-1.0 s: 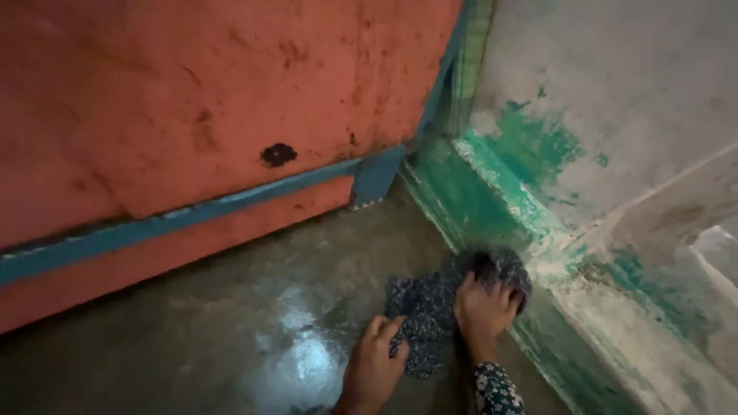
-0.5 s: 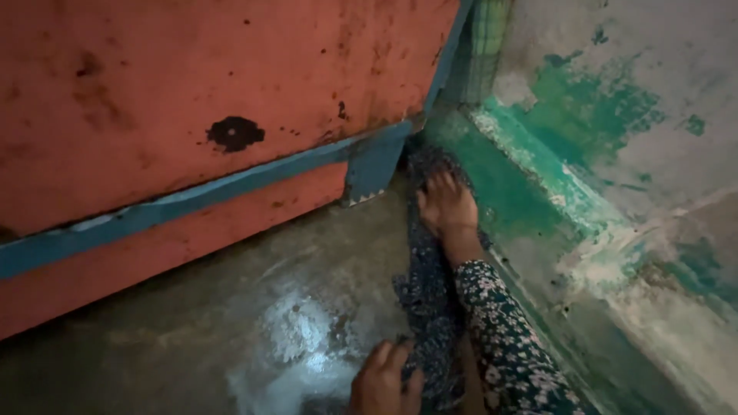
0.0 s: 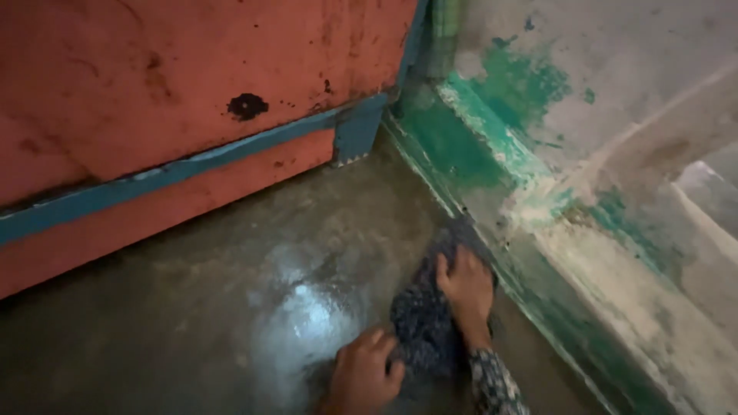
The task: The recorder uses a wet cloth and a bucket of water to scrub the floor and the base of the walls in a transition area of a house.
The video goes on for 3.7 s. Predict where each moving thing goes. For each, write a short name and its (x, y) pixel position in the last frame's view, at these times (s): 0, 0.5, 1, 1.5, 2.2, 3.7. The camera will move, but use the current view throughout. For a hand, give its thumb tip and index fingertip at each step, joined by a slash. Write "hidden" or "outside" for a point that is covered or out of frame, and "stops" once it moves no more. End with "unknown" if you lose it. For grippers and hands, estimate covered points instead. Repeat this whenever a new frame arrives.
dark speckled cloth: (436, 302) (435, 322) (444, 329) (448, 340) (463, 350) outside
left hand: (396, 360)/(391, 337) (394, 407)/(394, 376) (401, 403)/(400, 375) (406, 399)/(403, 373) (410, 390)/(411, 368) outside/(259, 385)
right hand: (441, 258)/(464, 248) (424, 237)/(438, 223) (452, 266)/(469, 256) (444, 263)/(466, 257) (503, 321)/(521, 314) (418, 410)/(474, 404)

